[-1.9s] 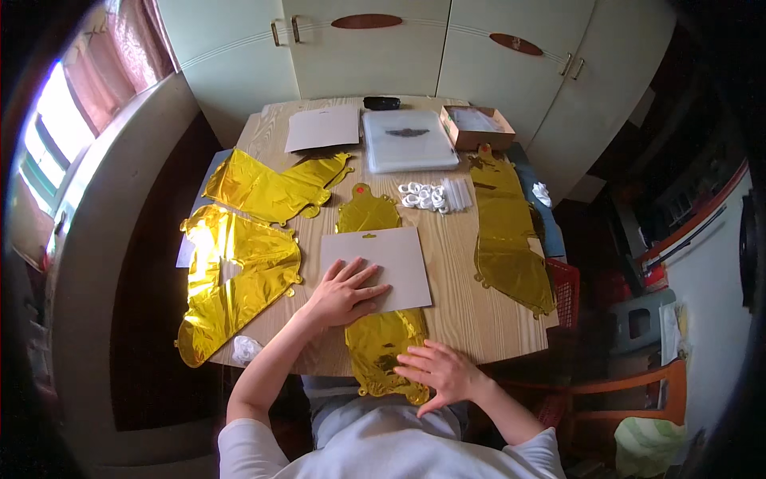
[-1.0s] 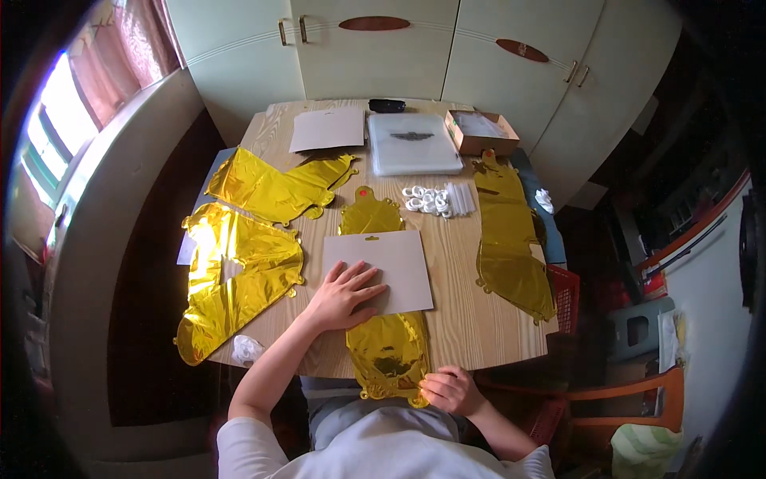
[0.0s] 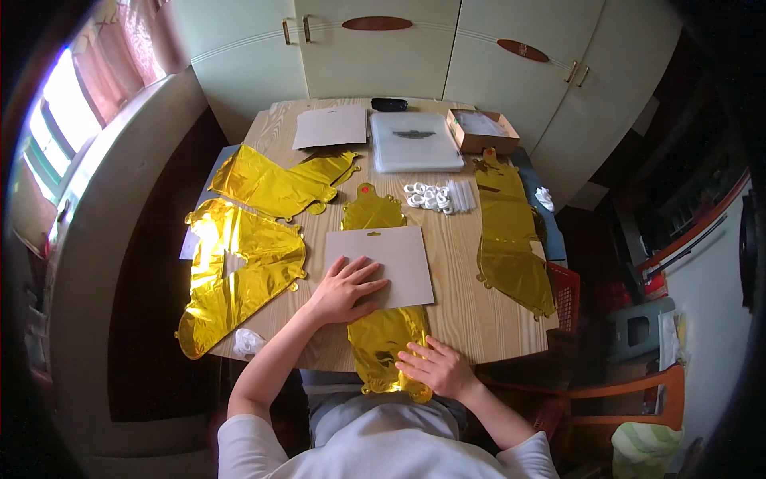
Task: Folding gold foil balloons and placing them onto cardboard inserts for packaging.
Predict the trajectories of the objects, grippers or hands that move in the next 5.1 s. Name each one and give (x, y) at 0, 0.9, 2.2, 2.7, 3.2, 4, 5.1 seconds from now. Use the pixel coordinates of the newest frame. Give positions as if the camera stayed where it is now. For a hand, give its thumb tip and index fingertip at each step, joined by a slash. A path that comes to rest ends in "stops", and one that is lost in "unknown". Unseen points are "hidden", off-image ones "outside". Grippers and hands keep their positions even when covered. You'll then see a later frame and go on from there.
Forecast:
gold foil balloon: (388, 332) (388, 368) (388, 370) (387, 368) (389, 369) (397, 362) (382, 309)
cardboard insert: (381, 269) (381, 305) (382, 307) (380, 305) (381, 305) (381, 302) (339, 293)
left hand: (374, 306)/(386, 280) (371, 335)/(389, 319) (366, 333)/(377, 316) (351, 336)/(363, 319) (346, 363)/(358, 341) (353, 355)/(356, 343) (352, 327)/(346, 327)
right hand: (415, 373)/(400, 363) (414, 410)/(402, 402) (429, 368)/(417, 336) (426, 368)/(416, 336) (427, 368)/(416, 337) (424, 334)/(420, 328) (403, 320)/(413, 291)

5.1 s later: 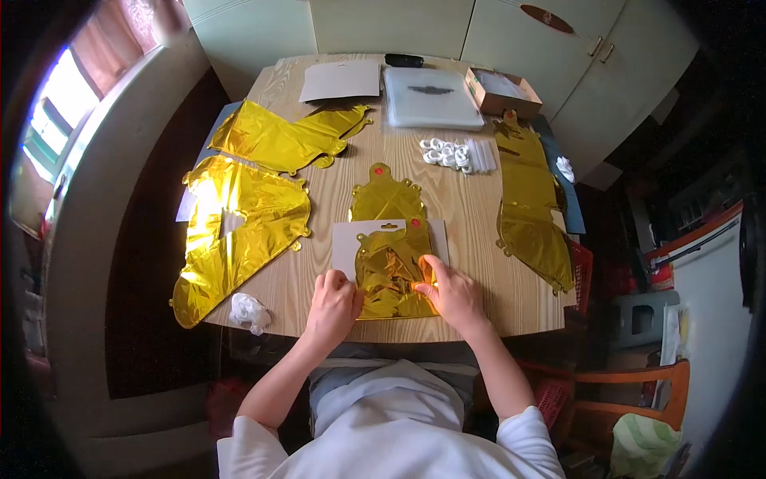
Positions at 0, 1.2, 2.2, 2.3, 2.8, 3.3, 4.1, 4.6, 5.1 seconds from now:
cardboard insert: (346, 254) (344, 265) (343, 270) (343, 278) stops
left hand: (359, 292)/(352, 292) (413, 365)/(406, 311) (397, 363)/(382, 311) (396, 371)/(381, 319) (418, 374)/(418, 321) stops
right hand: (415, 286)/(427, 255) (416, 297)/(429, 255) (427, 309)/(440, 275) (427, 317)/(440, 282) (426, 311)/(437, 280) (419, 274)/(434, 235) (421, 257)/(420, 223) (410, 308)/(408, 272) (410, 259)/(409, 220)

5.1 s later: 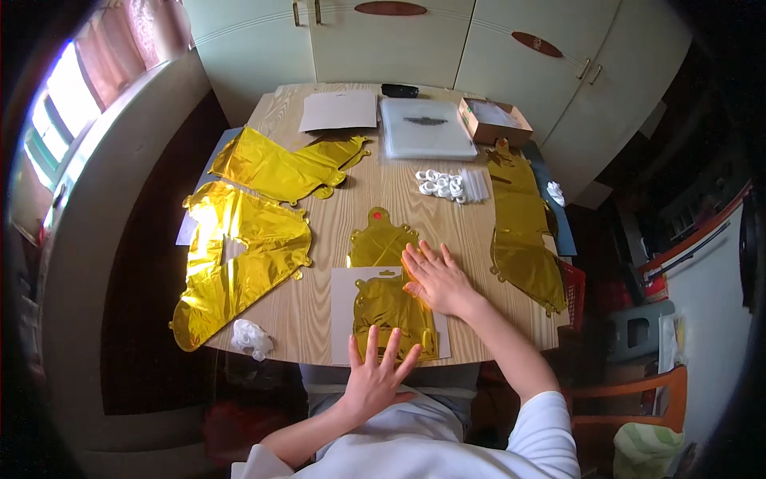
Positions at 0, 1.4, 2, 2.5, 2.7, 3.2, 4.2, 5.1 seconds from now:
cardboard insert: (342, 310) (486, 237) (495, 251) stops
right hand: (407, 287)/(406, 250) (529, 216)/(525, 212) (426, 316)/(427, 288) (419, 319)/(417, 293) (437, 313)/(431, 298) (441, 338)/(429, 329) (432, 327)/(425, 313) (431, 309)/(430, 300)

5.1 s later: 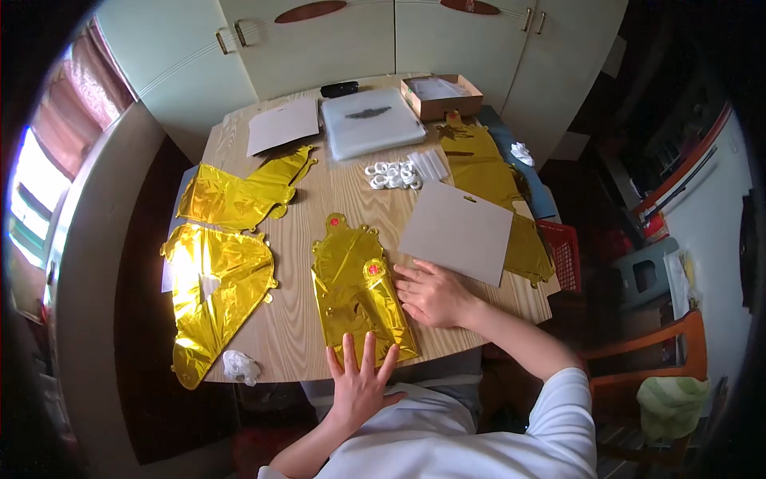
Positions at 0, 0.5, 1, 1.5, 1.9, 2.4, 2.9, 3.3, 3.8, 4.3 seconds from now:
gold foil balloon: (358, 292) (357, 290) (356, 290) (347, 295) (343, 298) (340, 295) (345, 298) stops
cardboard insert: (458, 231) (458, 231) (458, 231) (458, 231) (458, 231) (458, 231) (458, 231) (458, 231) (453, 235) (425, 281)
right hand: (405, 305)/(403, 295) (394, 281)/(391, 271) (384, 251)/(378, 229) (385, 345)/(378, 312) (388, 345)/(377, 312) (353, 348)/(339, 321) (321, 302)/(315, 281) (376, 237)/(376, 196) (453, 214)/(465, 189) (430, 221)/(429, 214)

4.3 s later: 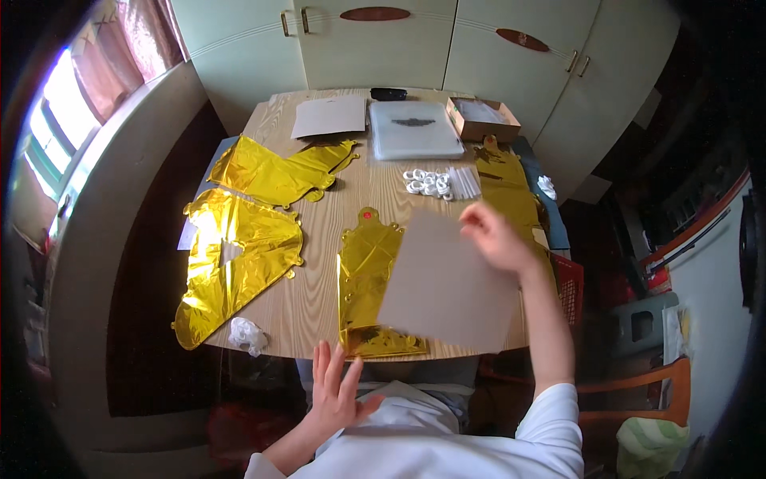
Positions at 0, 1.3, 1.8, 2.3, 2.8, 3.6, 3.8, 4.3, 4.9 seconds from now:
gold foil balloon: (367, 285) (375, 263) (375, 262) (374, 259) (374, 256) (373, 251) (370, 265) (372, 302) (370, 311)
cardboard insert: (451, 281) (380, 334) (381, 331) (380, 328) (380, 326) (380, 324) (380, 325) (386, 344) (404, 345)
left hand: (387, 395)/(362, 357) (401, 366)/(391, 332) (409, 361)/(399, 323) (412, 354)/(406, 316) unknown
right hand: (461, 230)/(462, 224) (402, 266)/(399, 248) (401, 265)/(399, 247) (403, 266)/(401, 244) (404, 255)/(404, 233) (401, 256)/(400, 251) (404, 265)/(399, 260) (413, 302)/(402, 294) (409, 307)/(402, 297)

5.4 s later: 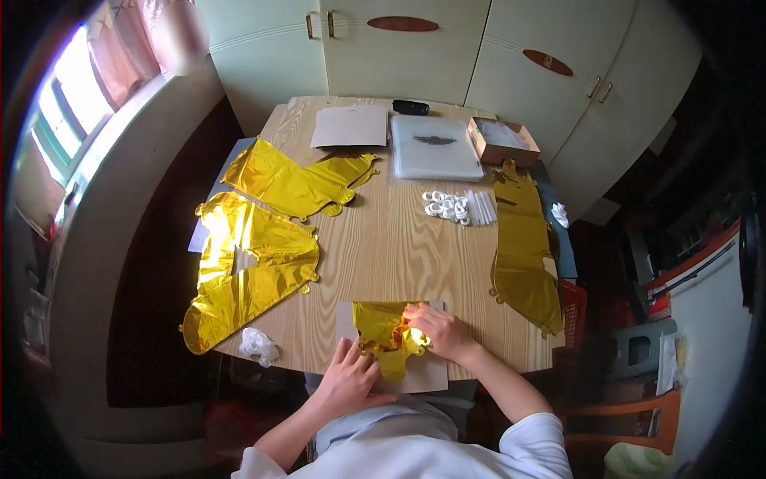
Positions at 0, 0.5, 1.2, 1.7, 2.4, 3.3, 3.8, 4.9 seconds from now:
gold foil balloon: (388, 332) (387, 336) (392, 338) (391, 339) (403, 341) (391, 333) (388, 348) (387, 338)
cardboard insert: (413, 365) (415, 370) (415, 370) (417, 372) (416, 371) (408, 370) (382, 371) (388, 368)
left hand: (393, 393)/(382, 356) (352, 362)/(350, 348) (359, 343)/(374, 315) (363, 351)/(374, 322) (399, 340)/(400, 307) (376, 330)/(369, 293) (404, 324)/(414, 292) (404, 314)/(413, 293)
right hand: (418, 328)/(413, 322) (417, 332)/(413, 328) (420, 334)/(414, 328) (422, 336)/(416, 331) (423, 342)/(415, 329) (406, 342)/(412, 309) (401, 348)/(412, 307) (400, 331)/(404, 331)

